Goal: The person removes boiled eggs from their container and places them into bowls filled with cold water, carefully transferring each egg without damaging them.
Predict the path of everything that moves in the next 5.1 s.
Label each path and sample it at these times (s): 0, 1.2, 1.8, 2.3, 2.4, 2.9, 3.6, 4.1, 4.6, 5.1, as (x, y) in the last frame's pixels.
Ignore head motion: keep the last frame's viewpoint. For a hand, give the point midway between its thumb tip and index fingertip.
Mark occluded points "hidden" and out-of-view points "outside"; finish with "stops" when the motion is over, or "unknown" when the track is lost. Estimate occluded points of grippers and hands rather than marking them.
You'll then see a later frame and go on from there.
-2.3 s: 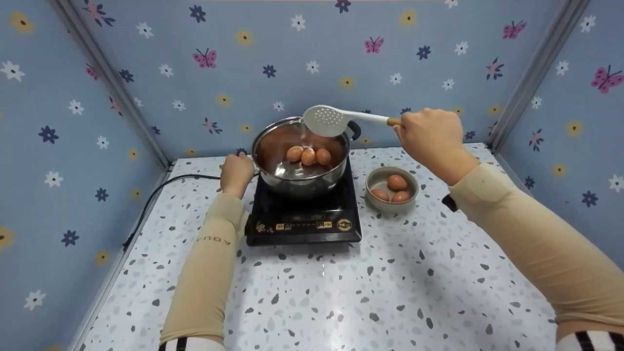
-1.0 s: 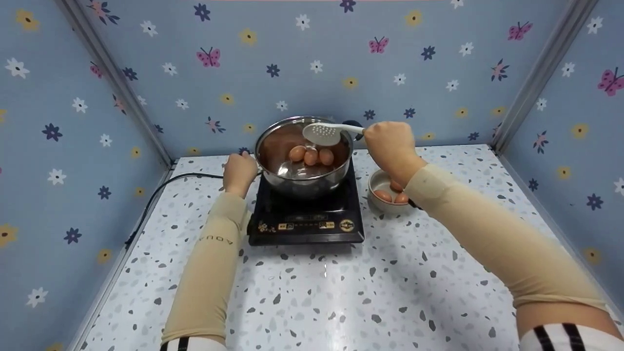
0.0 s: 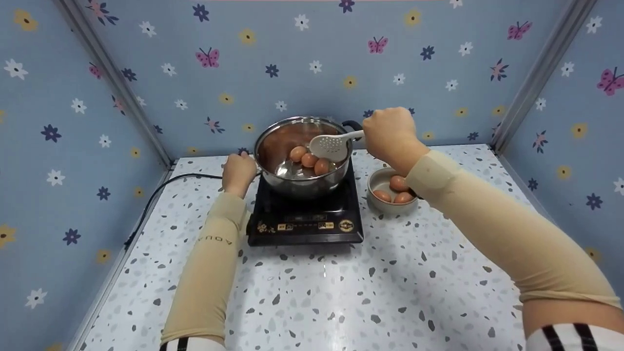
white slotted spoon with wooden handle: (346, 138) (335, 156) (334, 161) (324, 165) (323, 166) (319, 166) (319, 157) (326, 154) (334, 149) (352, 146)
brown egg: (321, 167) hidden hidden hidden (282, 177) (273, 170) (282, 151) (291, 141) (316, 138) (331, 134)
right hand: (372, 135) (365, 130) (363, 136) (358, 151) (356, 153) (351, 158) (352, 155) (358, 156) (370, 155) (389, 155)

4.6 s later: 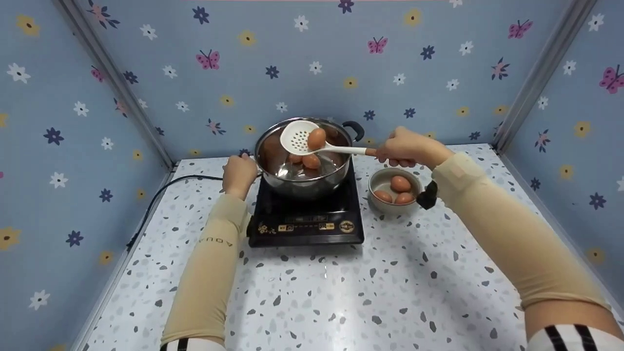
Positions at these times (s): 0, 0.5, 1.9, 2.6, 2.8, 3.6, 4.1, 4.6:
white slotted spoon with wooden handle: (334, 149) (352, 146) (400, 143) (411, 152) (412, 158) (420, 175) (428, 185) (432, 188)
brown egg: (316, 138) (330, 135) (380, 133) (392, 143) (393, 147) (401, 167) (402, 174) (390, 178)
right hand: (370, 156) (389, 156) (439, 155) (451, 166) (451, 172) (456, 190) (464, 197) (469, 198)

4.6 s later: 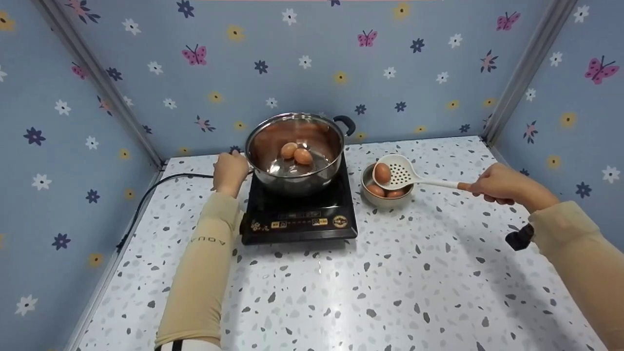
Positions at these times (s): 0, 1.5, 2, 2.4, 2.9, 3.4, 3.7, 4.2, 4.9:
white slotted spoon with wooden handle: (423, 181) (409, 167) (412, 165) (411, 163) (409, 159) (412, 143) (418, 120) (393, 100) (358, 100)
brown egg: (382, 173) (374, 180) stops
right hand: (460, 190) (446, 176) (450, 176) (448, 173) (446, 171) (454, 161) (464, 144) (443, 121) (402, 119)

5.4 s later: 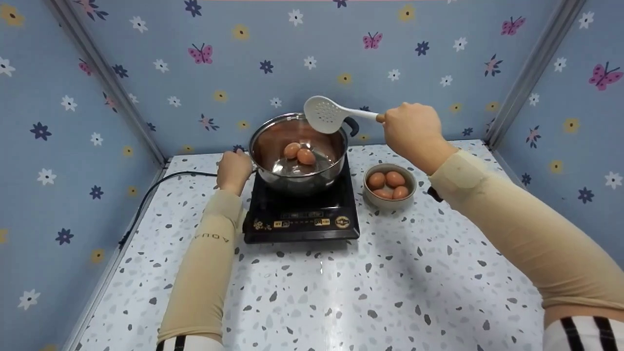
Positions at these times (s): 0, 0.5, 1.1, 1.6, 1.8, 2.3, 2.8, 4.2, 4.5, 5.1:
white slotted spoon with wooden handle: (350, 113) (345, 121) (342, 133) (338, 143) (337, 143) (325, 151) (322, 157) (311, 164) (308, 164) (318, 156)
brown egg: (305, 156) (305, 156) (305, 156) (305, 156) (304, 157) (289, 169) (275, 172) (273, 168) (273, 167) (285, 156)
brown egg: (292, 150) (292, 150) (292, 150) (292, 150) (292, 150) (282, 154) (276, 162) hidden hidden hidden
right hand: (378, 121) (365, 129) (361, 138) (350, 139) (348, 138) (340, 143) (339, 143) (333, 158) (335, 158) (352, 154)

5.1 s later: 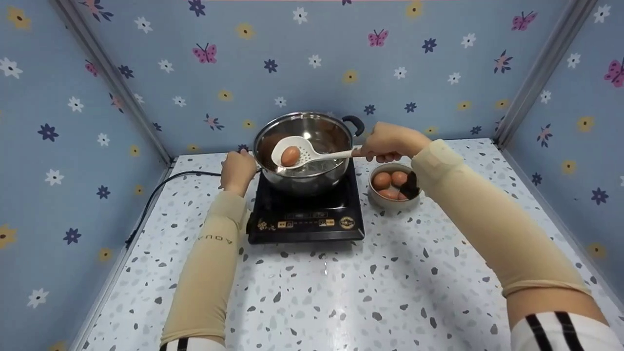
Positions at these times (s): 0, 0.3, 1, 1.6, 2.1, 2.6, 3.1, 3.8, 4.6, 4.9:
white slotted spoon with wooden handle: (323, 156) (329, 152) (348, 147) (369, 143) (385, 142) (400, 142) (414, 147) (425, 163) (432, 178) (436, 178)
brown egg: (290, 156) (300, 151) (317, 143) (336, 139) (353, 136) (368, 135) (382, 139) (394, 157) (401, 173) (405, 177)
right hand: (357, 154) (369, 151) (386, 148) (410, 146) (426, 146) (440, 150) (455, 155) (465, 171) (471, 186) (476, 186)

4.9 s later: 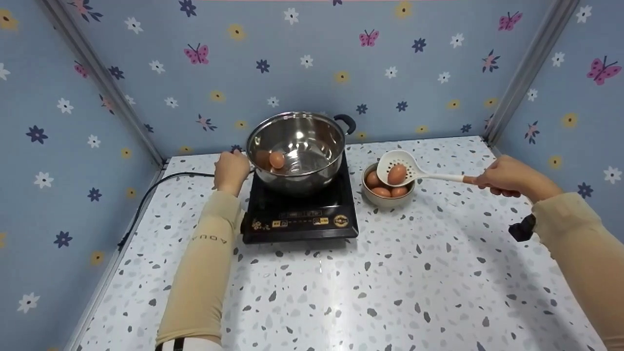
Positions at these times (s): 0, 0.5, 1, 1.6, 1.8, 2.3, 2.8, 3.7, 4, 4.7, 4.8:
white slotted spoon with wooden handle: (427, 175) (429, 172) (428, 170) (431, 146) (428, 137) (419, 115) (394, 104) (352, 118) (344, 122) (332, 138) (329, 141)
brown egg: (397, 175) (390, 171) (375, 180) stops
right hand: (466, 183) (466, 179) (464, 174) (472, 155) (471, 147) (463, 128) (437, 111) (389, 130) (378, 133) (355, 138) (352, 139)

